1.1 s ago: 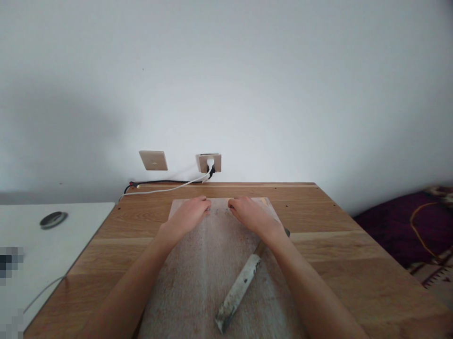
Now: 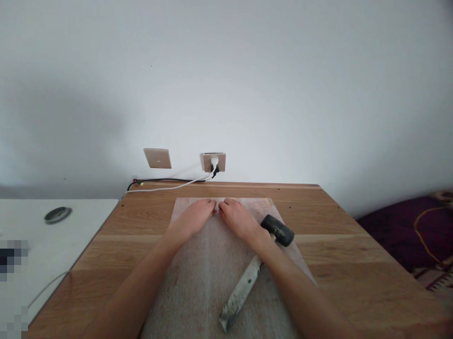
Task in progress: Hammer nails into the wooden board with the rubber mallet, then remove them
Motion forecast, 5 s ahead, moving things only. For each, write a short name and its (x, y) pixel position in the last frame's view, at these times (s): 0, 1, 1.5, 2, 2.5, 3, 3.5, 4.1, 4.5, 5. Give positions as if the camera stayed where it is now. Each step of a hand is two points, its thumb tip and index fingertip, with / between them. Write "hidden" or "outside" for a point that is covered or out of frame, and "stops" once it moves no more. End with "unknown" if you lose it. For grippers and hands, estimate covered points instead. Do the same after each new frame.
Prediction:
bunch of small metal nails: (217, 209) (218, 207) (215, 202) (222, 206) (222, 207) hidden hidden hidden (211, 195) hidden
left hand: (212, 210)/(214, 214) (215, 210)/(214, 216) (222, 196)/(216, 202) (218, 193)/(222, 195) (224, 196)/(226, 197) (219, 221)/(209, 225) (222, 186)/(213, 200) (225, 190)/(217, 202) (216, 177)/(214, 197) (222, 182)/(217, 201)
right hand: (217, 217)/(219, 211) (222, 210)/(221, 209) (232, 193)/(228, 195) (225, 202)/(219, 202) (226, 202)/(218, 204) (237, 186)/(230, 187) (237, 187)/(229, 188) (234, 189)/(227, 190) (234, 189)/(226, 190) (226, 193)/(221, 195)

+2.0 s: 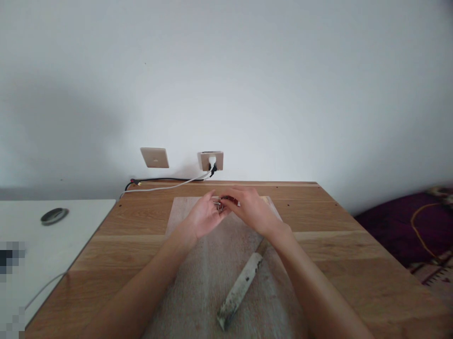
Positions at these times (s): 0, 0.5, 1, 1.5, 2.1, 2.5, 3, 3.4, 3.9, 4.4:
bunch of small metal nails: (220, 205) (220, 206) hidden hidden hidden (208, 194) hidden hidden hidden hidden
left hand: (216, 192)/(220, 194) (222, 195)/(223, 196) (217, 220)/(207, 224) (219, 185)/(210, 199) (222, 189)/(213, 201) (212, 175)/(210, 196) (219, 181)/(214, 200) (222, 181)/(213, 202) (223, 181)/(215, 200) (223, 185)/(218, 198)
right hand: (223, 200)/(217, 201) (224, 201)/(216, 203) (234, 185)/(227, 186) (234, 186)/(226, 186) (231, 187)/(224, 189) (231, 188)/(223, 189) (223, 192)/(218, 194) (222, 193)/(217, 195) (221, 193)/(216, 194) (224, 193)/(219, 199)

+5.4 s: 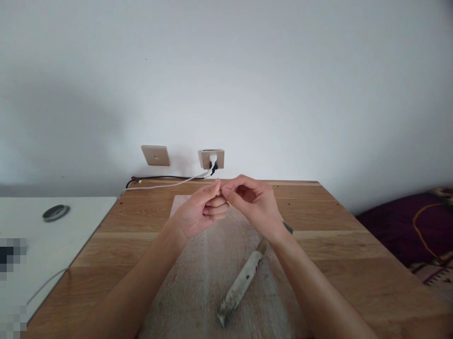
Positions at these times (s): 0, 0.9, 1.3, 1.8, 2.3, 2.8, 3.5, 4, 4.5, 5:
bunch of small metal nails: hidden (221, 218) (223, 231) hidden hidden hidden hidden hidden (224, 233) (221, 231)
left hand: (223, 180)/(220, 199) (226, 226)/(222, 228) (219, 234)/(224, 241) (223, 235)/(228, 243) (223, 236)/(228, 243) (224, 233)/(228, 242) (225, 231)/(228, 240) (224, 231)/(229, 238) (221, 226)/(226, 231) (216, 230)/(219, 231)
right hand: (223, 192)/(223, 193) (239, 181)/(245, 172) (235, 182)/(240, 174) (233, 183)/(235, 177) (232, 184)/(233, 178) (231, 185)/(232, 179) (231, 185)/(232, 180) (231, 185)/(232, 180) (231, 185)/(231, 180) (250, 176)/(246, 176)

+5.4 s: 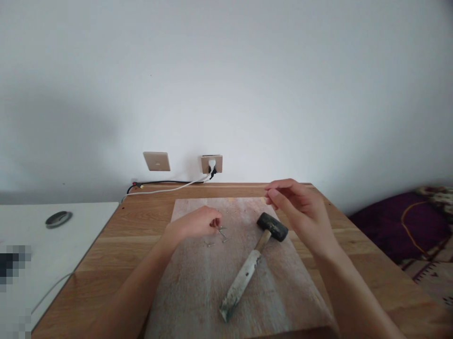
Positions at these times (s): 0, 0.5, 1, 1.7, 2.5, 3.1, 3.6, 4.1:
rubber mallet with white grip: (256, 253) (256, 253) (256, 253) (256, 253) (256, 253) (256, 253) (256, 253) (259, 275)
pale wooden board: (224, 252) (224, 252) (225, 252) (177, 253) (168, 254) (213, 264) (226, 267) (226, 267)
bunch of small metal nails: (219, 233) (224, 245) stops
left hand: (213, 232)/(217, 232) (206, 227)/(206, 229) (175, 327)/(188, 310) (104, 332)/(112, 308) (74, 324)/(78, 297) unknown
right hand: (270, 192)/(266, 191) (253, 255)/(247, 251) (280, 259)/(277, 247) (254, 286)/(248, 257) (234, 285)/(230, 263) (293, 287)/(286, 272) (283, 299)/(273, 277) (249, 280)/(242, 284)

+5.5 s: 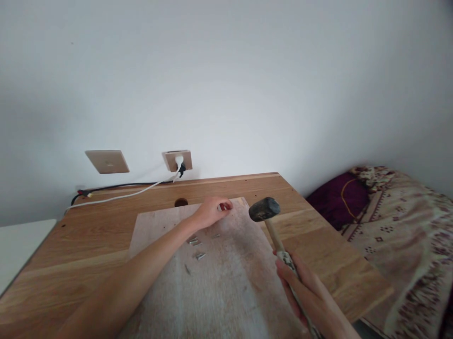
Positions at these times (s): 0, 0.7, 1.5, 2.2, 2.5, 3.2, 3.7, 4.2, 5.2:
rubber mallet with white grip: (283, 255) (267, 244) (267, 242) (267, 244) (275, 245) (277, 244) (273, 241) (268, 240) (249, 241)
small metal nail: (226, 208) (232, 212) (233, 211) (233, 211) (234, 213) (234, 213) hidden hidden hidden
small metal nail: (216, 236) (216, 236) (216, 236) (216, 236) (220, 228) (228, 212) (226, 212) (226, 213) (218, 213)
left hand: (228, 212)/(232, 212) (232, 216)/(235, 217) (231, 216)/(236, 208) (228, 215)/(234, 207) (217, 237)/(218, 238) (220, 219)/(228, 219) (220, 216)/(226, 216) (219, 217)/(225, 216) (218, 218)/(226, 208)
right hand: (275, 260)/(272, 262) (264, 250)/(261, 251) (259, 235)/(254, 231) (258, 239)/(253, 228) (265, 240)/(258, 231) (262, 239)/(256, 233) (258, 238)/(253, 231) (254, 237)/(248, 231) (245, 236)/(240, 227)

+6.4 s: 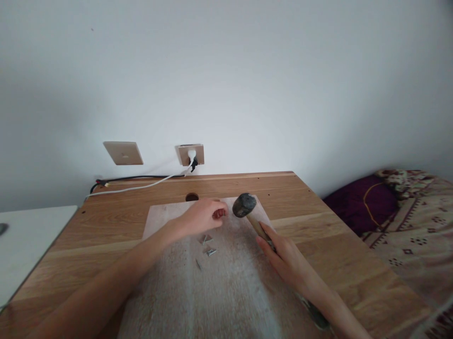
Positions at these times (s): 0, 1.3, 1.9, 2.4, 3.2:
rubber mallet with white grip: (270, 242) (260, 244) (261, 246) (263, 244) (249, 242)
left hand: (215, 220)/(222, 221) (219, 216)/(227, 205) (208, 243)/(211, 244) (209, 214)/(215, 214) (210, 216)/(216, 207)
right hand: (259, 237)/(253, 228) (247, 238)/(240, 229) (249, 241)/(242, 230) (250, 238)/(244, 229) (238, 238)/(232, 226)

